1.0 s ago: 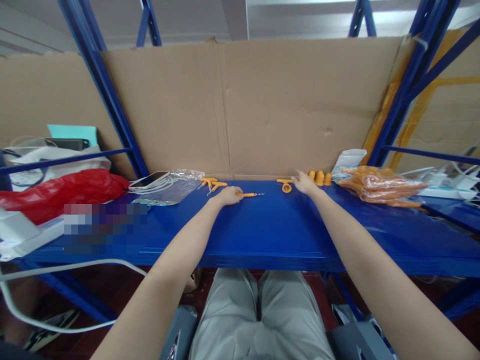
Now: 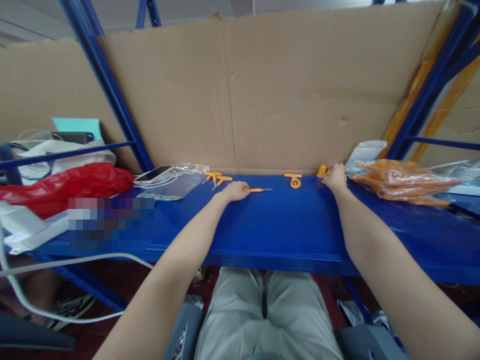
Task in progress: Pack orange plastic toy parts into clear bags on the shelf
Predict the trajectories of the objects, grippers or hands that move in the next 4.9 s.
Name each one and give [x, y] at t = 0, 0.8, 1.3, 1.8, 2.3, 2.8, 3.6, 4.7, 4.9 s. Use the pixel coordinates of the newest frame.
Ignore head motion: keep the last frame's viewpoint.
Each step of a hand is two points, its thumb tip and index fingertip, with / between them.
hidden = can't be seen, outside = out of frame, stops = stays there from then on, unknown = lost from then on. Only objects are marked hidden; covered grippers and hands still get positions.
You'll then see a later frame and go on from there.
orange T-handle corkscrew: [254, 190] [255, 190] [252, 189] [261, 183] stops
orange plastic cap: [328, 173] [322, 178] [318, 180] [294, 181] [285, 180] [280, 179] [280, 180] stops
left hand: [249, 192]/[249, 190] [247, 192]/[247, 190] [247, 192]/[247, 190] [255, 190]/[254, 181] [258, 191]/[257, 181] stops

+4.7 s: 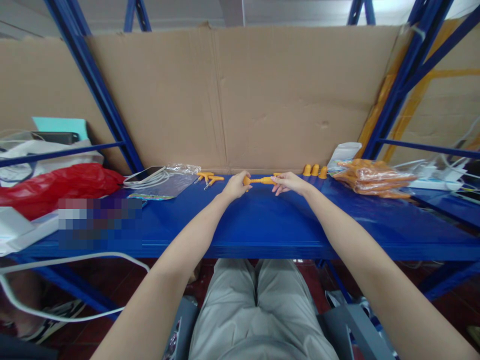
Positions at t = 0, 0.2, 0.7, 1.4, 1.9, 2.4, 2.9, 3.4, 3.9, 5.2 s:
left hand: [248, 187]/[249, 178] [248, 187]/[249, 179] [259, 189]/[258, 181] [252, 187]/[254, 180] [252, 187]/[253, 181] [259, 186]/[257, 180] stops
right hand: [268, 177]/[272, 185] [267, 176]/[272, 186] [277, 169]/[274, 178] [266, 176]/[272, 182] [272, 175]/[271, 177] [274, 181]/[274, 182] stops

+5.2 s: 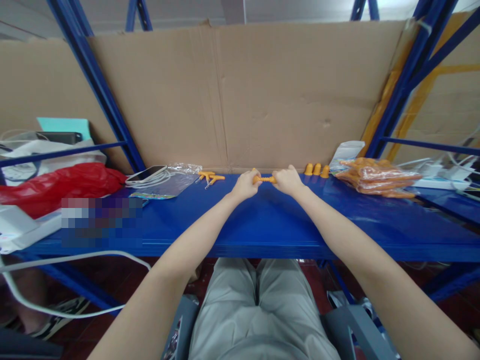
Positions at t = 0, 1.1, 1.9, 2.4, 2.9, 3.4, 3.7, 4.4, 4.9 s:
orange T-handle corkscrew: [263, 179] [262, 179] [263, 181] [262, 182] [262, 184] [263, 182] [264, 181] [253, 185] [271, 177]
orange plastic cap: [272, 180] [272, 183] [272, 183] [272, 183] [272, 185] [272, 185] [273, 185] [259, 190] [273, 183]
left hand: [259, 183]/[261, 180] [259, 181]/[262, 178] [258, 183]/[261, 181] [259, 185]/[260, 182] [258, 187]/[260, 183] [259, 185]/[262, 181] [260, 184]/[263, 180] [246, 190]/[251, 172] [250, 191]/[252, 177]
right hand: [274, 180]/[274, 179] [273, 185]/[274, 183] [272, 185]/[272, 184] [273, 184]/[273, 182] [272, 185]/[273, 183] [274, 186]/[275, 185] [273, 187]/[274, 187] [259, 190]/[263, 190] [273, 181]/[275, 181]

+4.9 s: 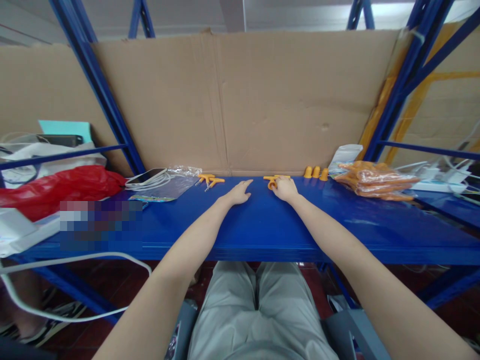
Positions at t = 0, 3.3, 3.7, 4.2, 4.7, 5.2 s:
orange plastic cap: [272, 186] [284, 186] stops
orange T-handle corkscrew: [215, 182] [252, 191] stops
left hand: [249, 194]/[252, 180] [247, 194]/[248, 190] stops

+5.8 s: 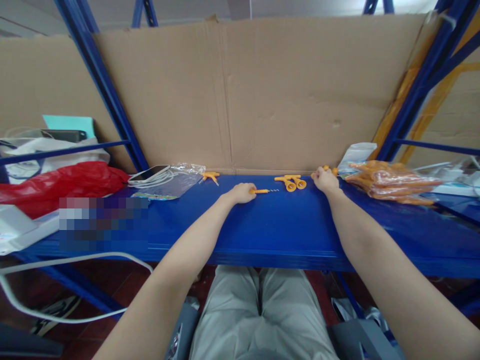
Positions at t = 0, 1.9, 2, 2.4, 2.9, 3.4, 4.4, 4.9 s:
orange T-handle corkscrew: [260, 191] [260, 191] [259, 187] [257, 186] [259, 182] [263, 182] [264, 180] [264, 178]
orange plastic cap: [315, 176] hidden hidden [312, 176] [300, 175] [289, 177] [281, 175] [280, 175]
left hand: [254, 195]/[255, 190] [252, 194]/[254, 190] [251, 193]/[254, 188] [254, 194]/[253, 192] [254, 189]/[253, 183] [258, 188]/[257, 181] [259, 186]/[259, 178] [259, 183]/[259, 175]

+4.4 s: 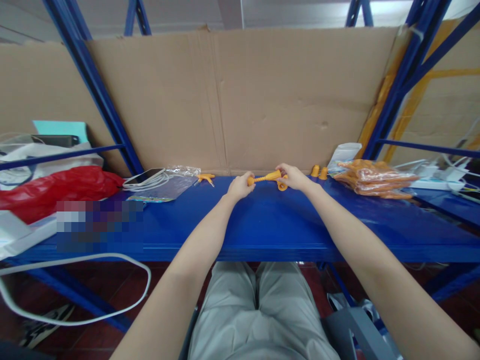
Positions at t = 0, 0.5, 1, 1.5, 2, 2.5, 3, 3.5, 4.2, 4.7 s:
orange plastic cap: [274, 175] [272, 175] [273, 177] [271, 178] [270, 178] [272, 178] [270, 180] [274, 180] [272, 186] [273, 186]
left hand: [253, 186]/[253, 178] [253, 183]/[253, 175] [253, 184]/[253, 177] [252, 184]/[253, 177] [251, 186]/[254, 176] [252, 187]/[255, 176] [252, 188]/[253, 178] [253, 187]/[254, 168] [234, 186]/[228, 179] [233, 182]/[229, 185]
right hand: [278, 178]/[273, 170] [272, 171]/[276, 173] [274, 167]/[276, 180] [272, 172]/[277, 182] [272, 172]/[278, 183] [274, 170]/[278, 185] [270, 180]/[272, 182] [272, 176]/[274, 183] [270, 187]/[270, 190] [271, 187]/[269, 186]

